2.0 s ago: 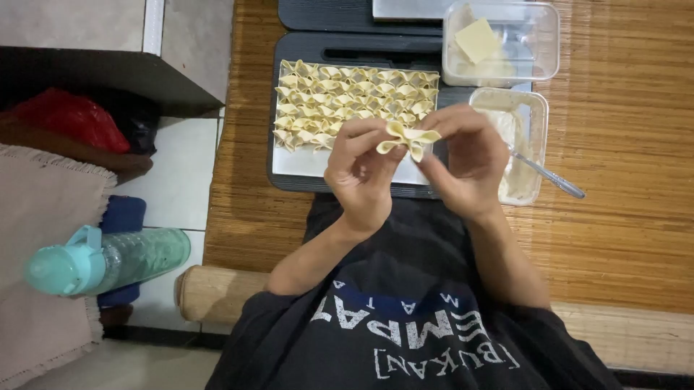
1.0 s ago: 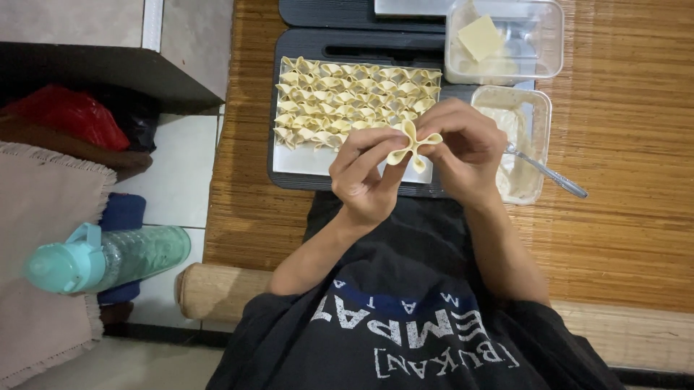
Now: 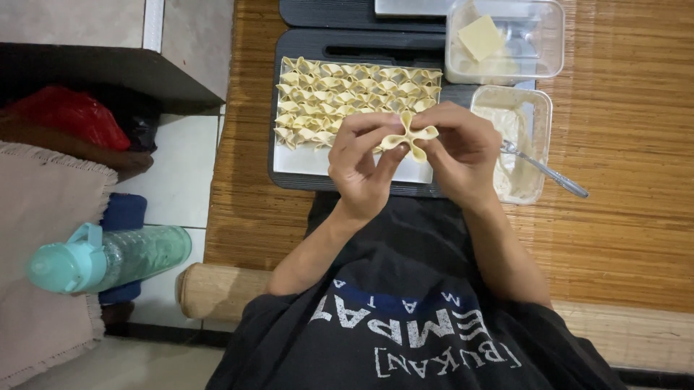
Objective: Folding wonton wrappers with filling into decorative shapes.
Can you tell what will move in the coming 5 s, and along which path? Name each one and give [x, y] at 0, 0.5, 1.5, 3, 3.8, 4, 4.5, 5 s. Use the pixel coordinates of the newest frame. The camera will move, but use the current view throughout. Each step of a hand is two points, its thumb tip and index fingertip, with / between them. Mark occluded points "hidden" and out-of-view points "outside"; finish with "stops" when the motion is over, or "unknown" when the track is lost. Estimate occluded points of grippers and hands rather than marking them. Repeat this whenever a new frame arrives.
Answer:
flower-shaped folded wonton: [409, 136] [397, 135] [392, 132] [397, 132] [381, 123] [398, 124] [426, 142] [425, 143]
left hand: [407, 141]/[402, 124] [397, 137]/[392, 127] [392, 136]/[386, 119] [397, 136]/[392, 124] [383, 131]/[379, 123] [389, 136]/[385, 111] [375, 131]/[381, 121] [383, 139]/[387, 130]
right hand: [413, 138]/[415, 127] [404, 135]/[403, 127] [396, 137]/[397, 125] [400, 133]/[400, 125] [400, 124]/[397, 107] [415, 126]/[415, 113] [435, 145]/[437, 140] [433, 148]/[434, 138]

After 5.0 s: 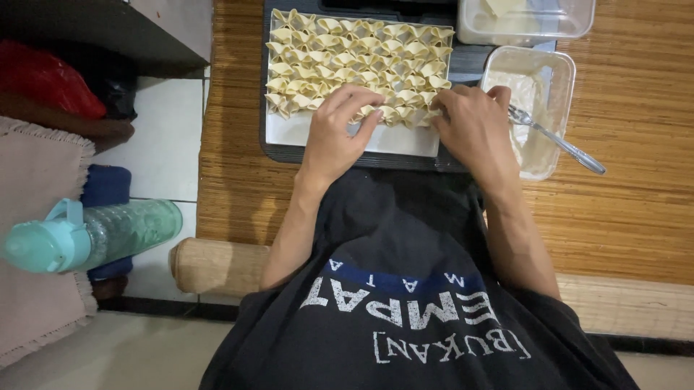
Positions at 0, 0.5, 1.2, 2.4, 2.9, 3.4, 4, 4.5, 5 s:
square yellow wonton wrapper: [504, 4] [504, 4] [504, 4] outside [521, 61] [433, 105] [455, 124] stops
metal fork: [556, 139] [556, 139] [556, 139] [556, 139] [556, 139] [556, 139] [632, 104] outside outside
left hand: [381, 110]/[386, 100] [329, 87]/[335, 79] [320, 86]/[325, 77] [394, 129]/[401, 118] [397, 99]/[410, 72] [410, 108]/[423, 82] [428, 135]/[441, 102] [433, 141]/[444, 105] [433, 141]/[443, 103]
right hand: [435, 121]/[436, 111] [436, 120]/[429, 116] [440, 116]/[444, 99] [495, 7]/outside [493, 31]/[492, 33] [549, 128]/[577, 99] [547, 120]/[555, 106] [582, 83]/[585, 87] [618, 85]/[624, 82]

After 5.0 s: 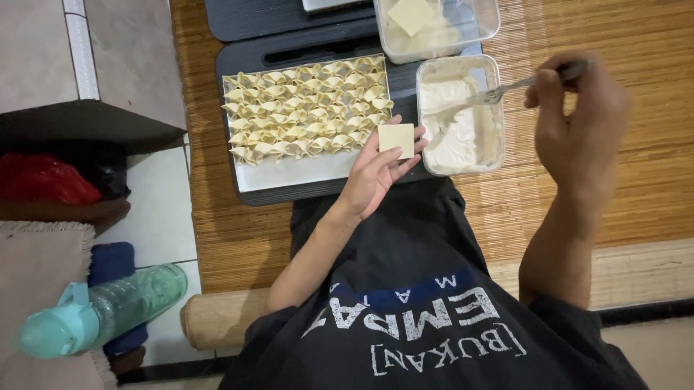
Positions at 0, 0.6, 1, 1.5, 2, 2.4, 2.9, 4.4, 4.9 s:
square yellow wonton wrapper: [396, 141] [397, 140] [395, 141] [394, 139] [398, 133] [396, 122] [390, 122] [383, 119] [394, 115]
metal fork: [529, 82] [498, 84] [528, 73] [556, 58] [581, 52] [457, 103] [443, 106] [446, 111] [451, 111]
left hand: [395, 153]/[399, 117] [383, 138]/[400, 115] [381, 137]/[398, 114] [381, 137]/[397, 114] [378, 128]/[400, 107] [363, 117]/[401, 91] [370, 125]/[391, 89] [367, 125]/[381, 87] [366, 126]/[386, 93]
right hand: [542, 69]/[544, 65] [528, 64]/[524, 66] [583, 47]/[569, 55] [641, 39]/[621, 45] [693, 45]/[675, 38] [553, 68]/[540, 69] [544, 72]/[530, 74] [577, 84]/[557, 87] [542, 93]/[532, 96]

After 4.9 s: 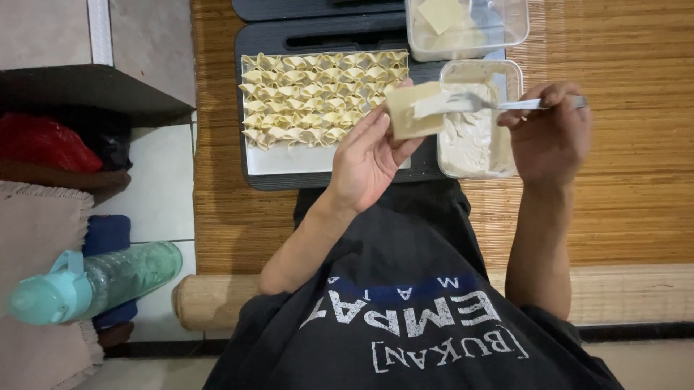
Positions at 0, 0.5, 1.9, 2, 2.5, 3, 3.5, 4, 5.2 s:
square yellow wonton wrapper: [414, 110] [416, 110] [396, 110] [396, 109] [400, 108] [418, 105] [451, 100] [454, 94] [439, 96]
metal fork: [504, 105] [508, 100] [525, 101] [522, 101] [525, 96] [579, 81] [611, 69] [564, 88] [603, 78]
left hand: [385, 119]/[408, 87] [386, 112]/[410, 111] [377, 118]/[387, 109] [377, 118]/[388, 107] [380, 119]/[395, 104] [396, 115]/[414, 89] [423, 105]/[446, 88] [427, 104]/[449, 85] [417, 107]/[434, 94]
right hand: [562, 102]/[553, 104] [569, 92]/[555, 96] [563, 83]/[546, 88] [561, 81]/[546, 87] [565, 87]/[553, 86] [639, 74]/[618, 76] outside/[671, 57] [645, 70]/[616, 77] outside/[679, 61]

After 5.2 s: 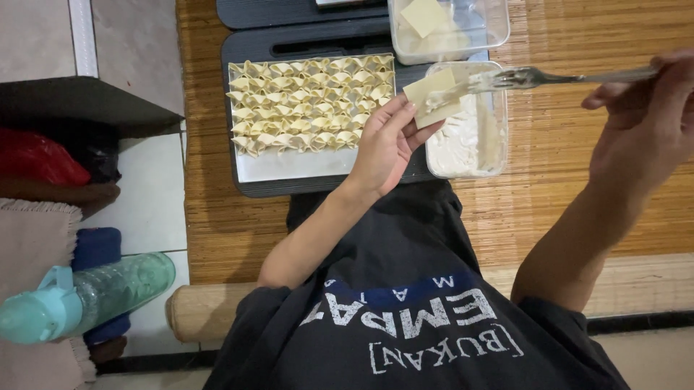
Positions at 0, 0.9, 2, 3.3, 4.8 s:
square yellow wonton wrapper: [433, 97] [429, 100] [358, 103] [357, 115] [353, 112]
metal fork: [591, 78] [582, 85] [497, 122] [482, 158] [482, 158]
left hand: [410, 109]/[427, 95] [408, 110]/[425, 100] [346, 134]/[344, 78] [366, 127]/[332, 102] [367, 116]/[346, 93]
right hand: outside/[663, 61] outside/[657, 85] [538, 130]/[533, 124] [380, 104]/[374, 93] [368, 112]/[371, 97]

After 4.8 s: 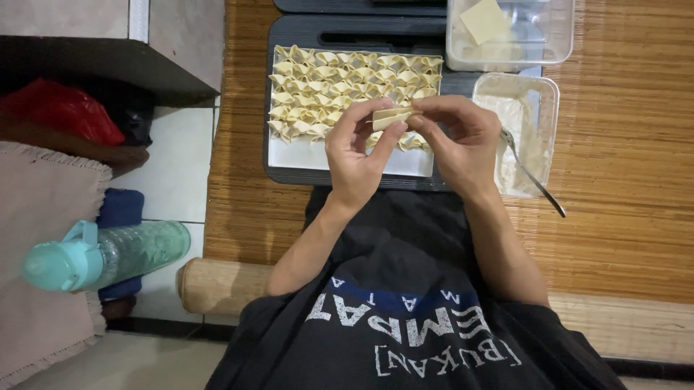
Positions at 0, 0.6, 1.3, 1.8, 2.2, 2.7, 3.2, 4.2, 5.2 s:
square yellow wonton wrapper: [394, 117] [398, 116] [416, 103] [415, 106] [409, 105] [409, 108] [413, 115] [416, 125] [415, 120]
left hand: [407, 123]/[391, 98] [409, 123]/[382, 84] [397, 121]/[366, 60] [409, 121]/[384, 65] [411, 120]/[381, 68] [414, 119]/[386, 80] [420, 121]/[398, 87] [418, 128]/[401, 95] [416, 129]/[390, 90]
right hand: [407, 119]/[414, 104] [413, 116]/[424, 93] [434, 108]/[454, 82] [432, 111]/[449, 89] [426, 115]/[439, 97] [429, 132]/[436, 121] [432, 120]/[438, 108] [432, 133]/[442, 118] [419, 135]/[429, 101]

